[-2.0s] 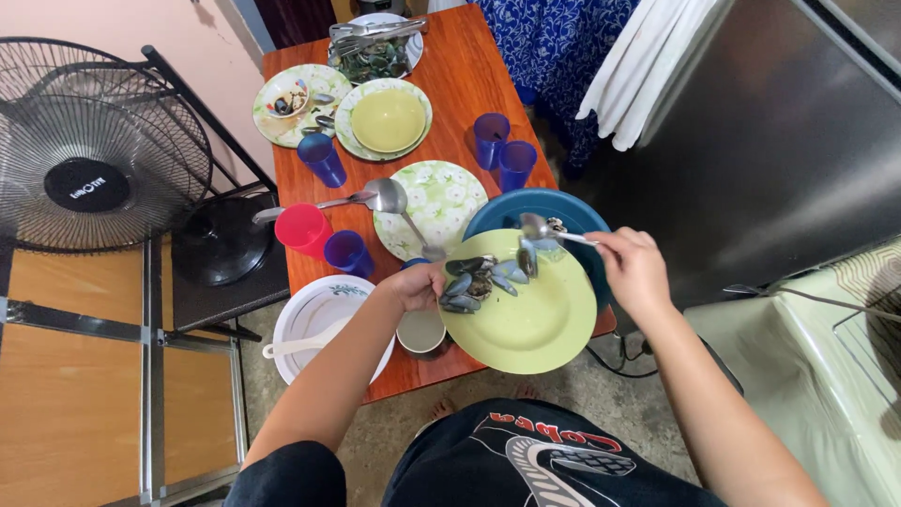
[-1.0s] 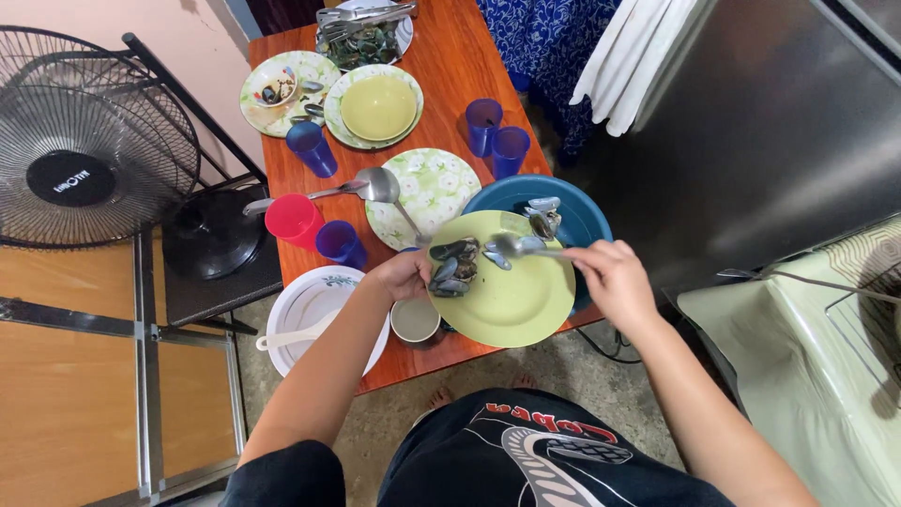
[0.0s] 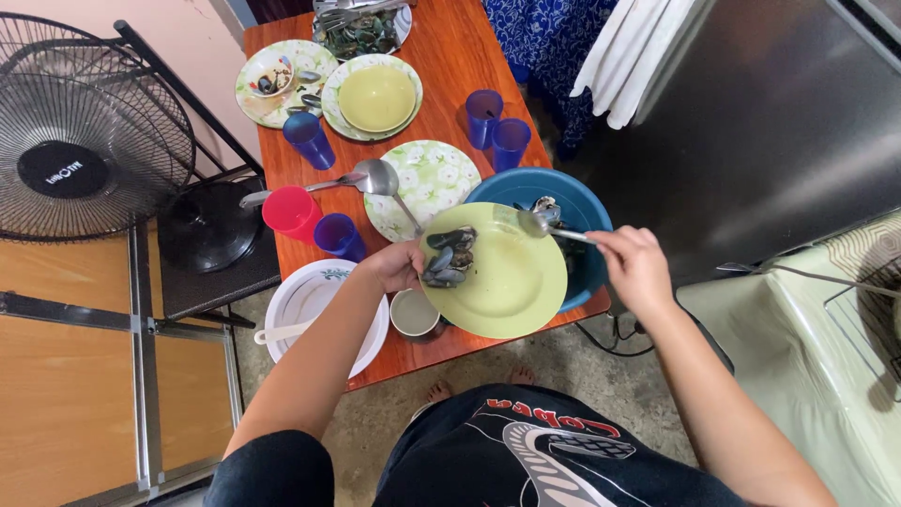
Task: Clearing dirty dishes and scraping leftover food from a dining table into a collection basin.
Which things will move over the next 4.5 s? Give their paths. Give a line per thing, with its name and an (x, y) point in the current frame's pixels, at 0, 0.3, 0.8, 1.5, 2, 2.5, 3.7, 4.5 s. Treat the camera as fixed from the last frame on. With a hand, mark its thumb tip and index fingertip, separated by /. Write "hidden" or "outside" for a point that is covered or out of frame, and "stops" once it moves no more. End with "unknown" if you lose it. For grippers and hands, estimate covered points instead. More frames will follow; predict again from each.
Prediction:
light green plate: (493, 270) (493, 268) (505, 266) (502, 267) (496, 263) (492, 259) (491, 251) (510, 198)
metal spoon: (558, 232) (580, 219) (496, 251) (562, 213) (543, 239) (575, 217) (581, 216) (578, 203)
pile of mussel shells: (449, 258) (451, 255) (479, 242) (535, 209) (538, 200) (568, 203) stops
left hand: (419, 268)/(448, 255) (420, 265)/(448, 250) (437, 260)/(460, 252) (433, 260)/(462, 233) (427, 254)/(457, 241) (422, 248)/(447, 240) (423, 235)/(453, 233) (484, 188)/(519, 152)
right hand: (599, 247)/(589, 237) (618, 236)/(608, 226) (538, 264)/(527, 255) (605, 233)/(593, 221) (585, 252)/(573, 242) (612, 232)/(600, 220) (618, 234)/(610, 220) (593, 210)/(584, 202)

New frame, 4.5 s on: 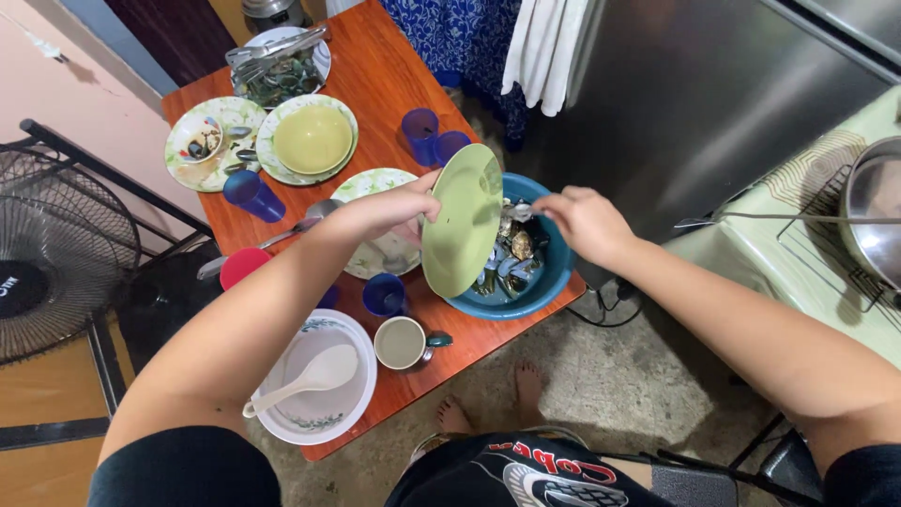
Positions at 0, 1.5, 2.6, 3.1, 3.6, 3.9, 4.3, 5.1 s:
light green plate: (463, 221) (467, 203) (469, 182) (446, 210) (453, 221) (440, 212) (444, 210) (451, 207)
metal spoon: (531, 211) (530, 228) (491, 222) (519, 213) (500, 171) (531, 235) (529, 192) (514, 151)
left hand: (434, 218)/(463, 174) (417, 213)/(444, 171) (397, 162)/(431, 162) (393, 166)/(424, 168) (411, 171)/(438, 181) (392, 163)/(421, 167) (393, 164)/(422, 173) (403, 161)/(432, 170)
right hand: (546, 214)/(537, 209) (544, 221)/(536, 225) (518, 207)/(509, 210) (552, 197)/(541, 199) (532, 165)/(516, 162) (555, 226)/(545, 227) (573, 197)/(560, 192) (542, 159)/(523, 148)

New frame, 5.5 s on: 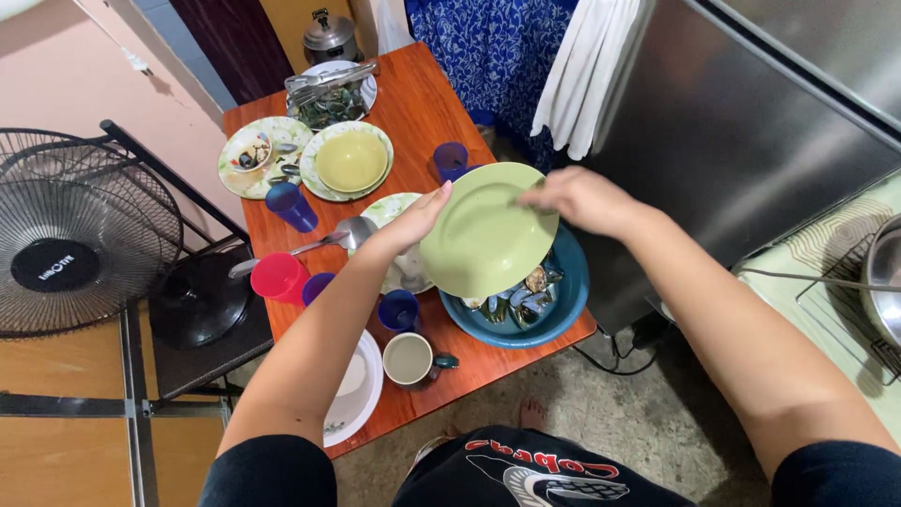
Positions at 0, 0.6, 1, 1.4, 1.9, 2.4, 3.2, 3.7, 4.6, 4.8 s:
light green plate: (489, 230) (445, 210) (446, 273) (465, 288) (460, 284) (478, 315) (472, 283) (455, 305) (329, 420) (337, 426)
metal spoon: (524, 204) (546, 240) (561, 286) (568, 297) (580, 293) (578, 286) (571, 240) (533, 236) (365, 356) (378, 364)
left hand: (449, 183)/(472, 190) (378, 191)/(400, 182) (421, 309)/(415, 281) (450, 336)/(445, 315) (446, 336)/(434, 311) (433, 366)/(435, 350) (439, 328)/(446, 315) (408, 344)/(417, 331) (235, 451)/(273, 428) (303, 416)/(293, 406)
right hand: (546, 206)/(518, 203) (582, 252)/(563, 248) (599, 315)/(587, 301) (617, 350)/(596, 315) (617, 338)/(600, 306) (610, 315)/(599, 323) (595, 272)/(586, 280) (572, 266)/(563, 272) (403, 385)/(394, 391) (410, 399)/(400, 403)

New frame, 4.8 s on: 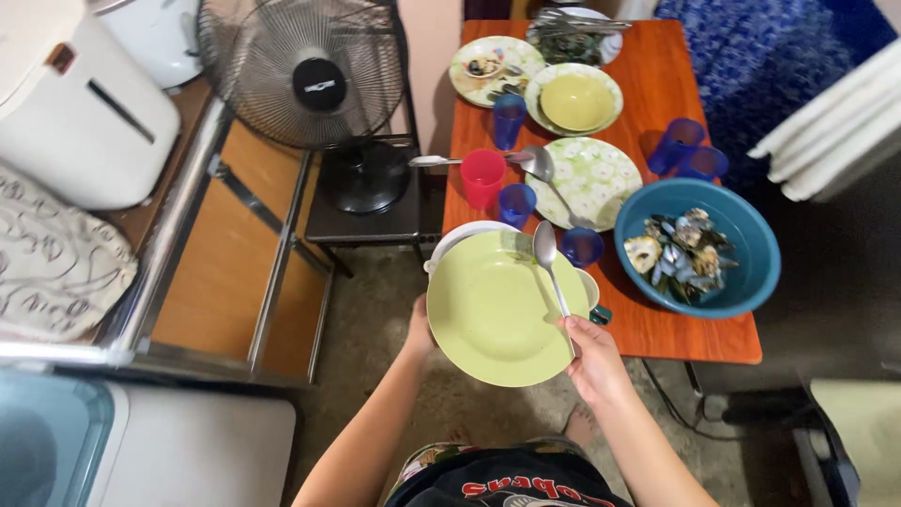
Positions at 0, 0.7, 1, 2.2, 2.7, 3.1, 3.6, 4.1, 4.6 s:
light green plate: (507, 308) (642, 282) (742, 271) (548, 295) (479, 307) stops
metal spoon: (555, 279) (713, 265) (826, 255) (587, 264) (517, 310) (533, 306) (677, 256) (731, 225) (741, 272)
white bowl with leaf print: (472, 242) (490, 211) (573, 168) (604, 164) stops
white rice paddle: (428, 266) (475, 215) (555, 176) (588, 175) (588, 175) (588, 175) (576, 181) (625, 182) (680, 238)
left hand: (441, 299)/(430, 289) (449, 240)/(446, 223) (546, 196)/(544, 175) (482, 295)/(484, 266) (435, 324)/(420, 300) (443, 303)/(419, 277) (560, 181)/(560, 182) (597, 198)/(599, 198) (667, 252)/(667, 255)
right hand: (571, 321)/(559, 320) (718, 316)/(701, 311) (823, 308)/(806, 305) (609, 306)/(598, 305) (531, 330)/(522, 337) (559, 335)/(546, 338) (698, 301)/(679, 300) (739, 272)/(727, 269) (731, 313)/(724, 303)

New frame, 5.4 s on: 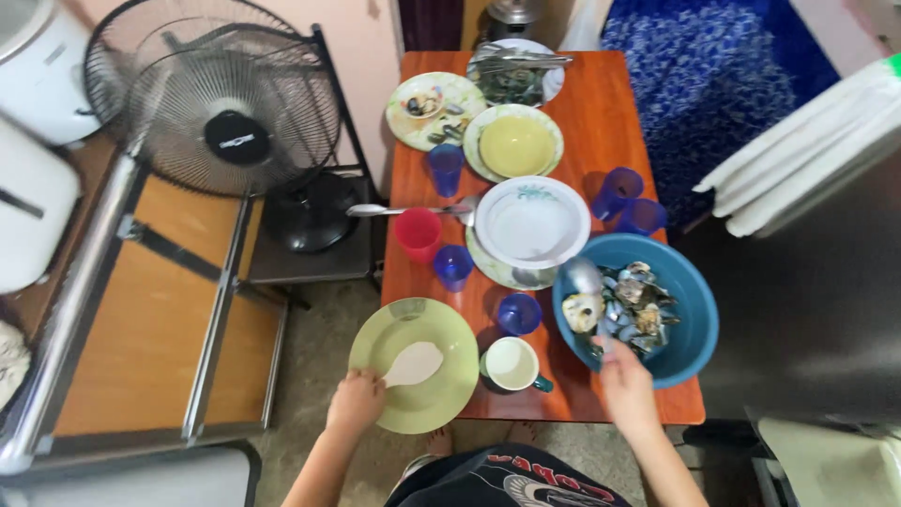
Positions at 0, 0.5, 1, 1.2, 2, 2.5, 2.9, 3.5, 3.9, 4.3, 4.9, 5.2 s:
metal spoon: (594, 306) (521, 331) (627, 336) (640, 345) hidden hidden (680, 329) (686, 305) (688, 312) (690, 319) (699, 304) (618, 264)
white bowl with leaf print: (532, 223) (532, 223) (535, 227) (539, 216) (703, 277) (705, 283) (673, 251) (658, 251) (701, 260) (721, 257) (616, 229) (565, 242)
white rice paddle: (403, 369) (431, 376) stops
left hand: (382, 382)/(375, 380) (455, 320)/(455, 318) (512, 251)/(501, 237) (513, 241)/(494, 229) (623, 277)/(631, 269) (630, 273)/(644, 259) (616, 240)/(626, 211) (613, 230)/(633, 206) (621, 259)/(627, 254) (629, 264)/(632, 258) (562, 248)/(560, 214) (512, 254)/(500, 227)
right hand: (610, 360)/(597, 340) (546, 370)/(532, 358) (629, 390)/(616, 375) (641, 395)/(628, 377) (738, 380)/(736, 326) (728, 374)/(723, 324) (730, 372)/(701, 333) (741, 328)/(702, 302) (742, 339)/(720, 304) (730, 383)/(705, 335) (710, 356)/(700, 315) (656, 306)/(648, 283)

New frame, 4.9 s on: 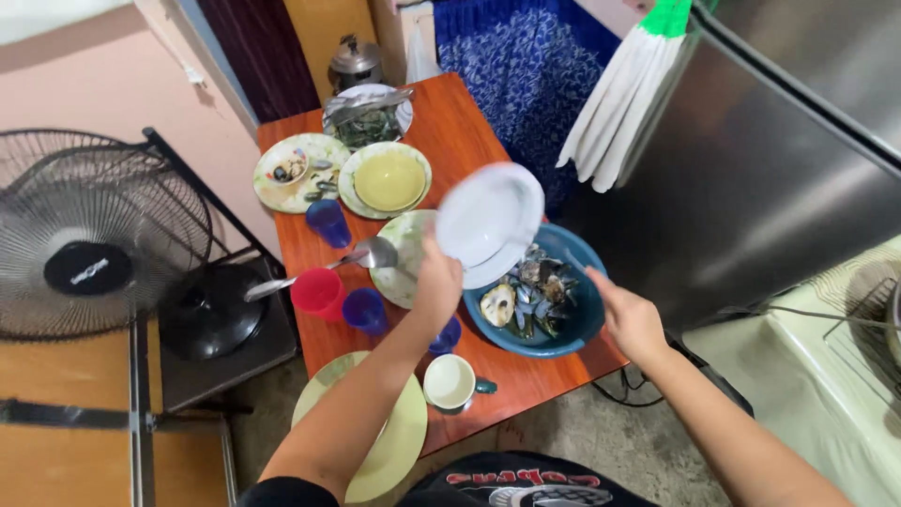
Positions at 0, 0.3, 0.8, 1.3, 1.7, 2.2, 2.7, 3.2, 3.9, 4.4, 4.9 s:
metal spoon: (577, 265) (501, 255) (382, 369) (394, 389) (433, 346) (548, 308) (424, 293) (356, 260) (384, 236) (525, 236) (588, 339)
white bowl with leaf print: (489, 225) (447, 254) (333, 410) (351, 409) (352, 422) stops
long metal ladle: (331, 266) (331, 266) (331, 266) (331, 266) (331, 266) (331, 266) (331, 266) (332, 273) (308, 240) (394, 249) (465, 296)
left hand: (453, 259)/(438, 229) (406, 282)/(387, 262) (297, 454)/(282, 431) (312, 444)/(288, 431) (342, 319)/(337, 306) (415, 246)/(417, 246) (295, 259)/(295, 254) (280, 289)/(290, 275) (264, 245)/(269, 240) (348, 276)/(344, 272) (430, 324)/(430, 317)
right hand: (603, 306)/(581, 274) (544, 281)/(532, 262) (416, 370)/(399, 365) (426, 402)/(409, 389) (472, 369)/(456, 359) (576, 346)/(563, 328) (459, 306)/(446, 298) (382, 265)/(374, 257) (398, 250)/(391, 238) (545, 277)/(539, 263) (605, 388)/(605, 366)

